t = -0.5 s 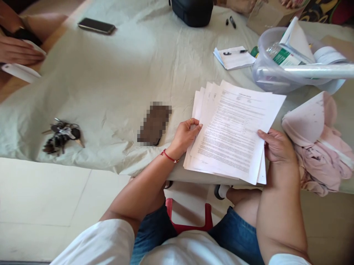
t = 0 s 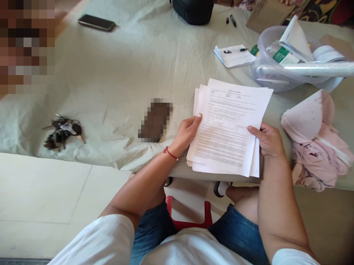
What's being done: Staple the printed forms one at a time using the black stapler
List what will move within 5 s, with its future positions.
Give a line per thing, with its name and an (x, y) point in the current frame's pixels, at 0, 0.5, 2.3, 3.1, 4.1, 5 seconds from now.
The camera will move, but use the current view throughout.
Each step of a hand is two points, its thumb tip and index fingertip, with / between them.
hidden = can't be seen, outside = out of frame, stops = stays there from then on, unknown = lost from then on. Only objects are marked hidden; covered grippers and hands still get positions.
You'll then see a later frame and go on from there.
stack of printed forms: (229, 128) (226, 126) (234, 130) (222, 124) (259, 91) (258, 97)
left hand: (206, 114)/(205, 127) (212, 121)/(208, 123) (208, 125)/(206, 125) (210, 121)/(207, 120) (215, 127)/(212, 112) (210, 134)/(207, 124)
right hand: (245, 127)/(248, 123) (253, 132)/(257, 136) (286, 118)/(288, 114) (246, 120)/(253, 118) (255, 141)/(262, 119) (247, 138)/(251, 121)

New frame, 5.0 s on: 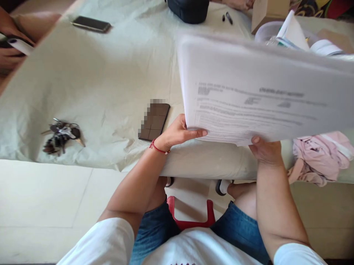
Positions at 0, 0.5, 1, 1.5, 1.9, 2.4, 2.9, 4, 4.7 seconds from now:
stack of printed forms: (257, 94) (259, 97) (255, 87) (227, 124) (225, 145) (224, 148) (226, 155) (229, 174) (227, 167)
left hand: (210, 133)/(207, 123) (212, 137)/(210, 126) (212, 123)/(209, 123) (202, 106)/(207, 112) (212, 117)/(214, 127) (210, 120)/(213, 134) (203, 122)/(198, 131) (203, 133)/(202, 139) (205, 132)/(204, 135)
right hand: (248, 136)/(251, 118) (242, 137)/(245, 120) (240, 130)/(243, 114) (235, 143)/(231, 134) (254, 134)/(248, 133) (251, 134)/(246, 137) (248, 135)/(243, 135) (248, 135)/(246, 138) (248, 133)/(245, 135)

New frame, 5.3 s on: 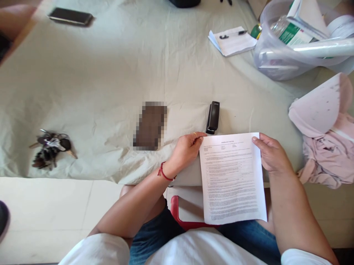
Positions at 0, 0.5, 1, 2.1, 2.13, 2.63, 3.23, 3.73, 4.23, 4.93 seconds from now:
stack of printed forms: (233, 177) (230, 178) (229, 176) (235, 194) (236, 194) (234, 183) (230, 176) (229, 176) (229, 176) (219, 182)
left hand: (201, 138)/(208, 138) (199, 137)/(205, 142) (200, 134)/(202, 136) (198, 136)/(195, 130) (199, 136)/(196, 130) (203, 136)/(204, 139) (203, 138)/(204, 142) (203, 137)/(204, 142) (203, 137)/(204, 142) (205, 142)/(204, 146)

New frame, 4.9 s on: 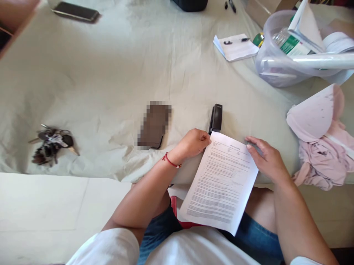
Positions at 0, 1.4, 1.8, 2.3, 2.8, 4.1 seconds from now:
stack of printed forms: (221, 182) (221, 125) (233, 130) (231, 131) (237, 126) (226, 127)
left hand: (209, 142)/(207, 146) (210, 126)/(208, 128) (207, 119)/(205, 125) (204, 124)/(192, 129) (189, 124)/(186, 118) unknown
right hand: (247, 144)/(244, 138) (248, 122)/(249, 123) (250, 128)/(251, 124) (255, 126)/(254, 121) (271, 120)/(276, 114) (248, 126)/(250, 118)

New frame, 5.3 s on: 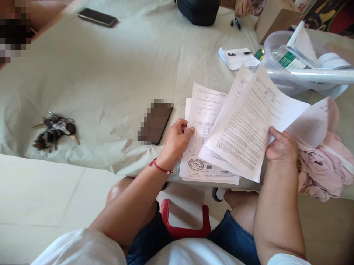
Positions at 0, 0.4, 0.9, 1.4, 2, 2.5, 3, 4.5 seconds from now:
stack of printed forms: (235, 129) (235, 131) (232, 134) (230, 133) (229, 134) (229, 132) (229, 133) (216, 138)
left hand: (195, 129)/(189, 127) (194, 130)/(186, 114) (193, 136)/(200, 134) (201, 130)/(200, 131) (196, 124)/(194, 127) (197, 127)/(194, 125) (198, 132)/(200, 126) (199, 129)/(194, 129)
right hand: (266, 126)/(272, 122) (263, 127)/(268, 123) (259, 128)/(263, 124) (252, 128)/(256, 125) (253, 128)/(258, 124) (274, 126)/(280, 117) (266, 127)/(271, 122) unknown

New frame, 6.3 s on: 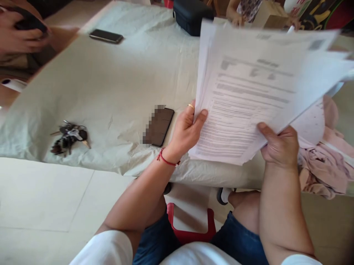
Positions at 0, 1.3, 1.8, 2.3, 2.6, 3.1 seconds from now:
stack of printed forms: (252, 94) (255, 97) (258, 109) (250, 92) (232, 125) (229, 143)
left hand: (211, 112)/(211, 108) (208, 146)/(207, 139) (210, 138)/(206, 135) (213, 132)/(214, 133) (211, 127)/(219, 135) (208, 121)/(213, 124)
right hand: (256, 124)/(262, 118) (235, 143)/(244, 124) (241, 137)/(250, 122) (239, 140)/(244, 121) (247, 141)/(243, 135) (254, 147)/(246, 145)

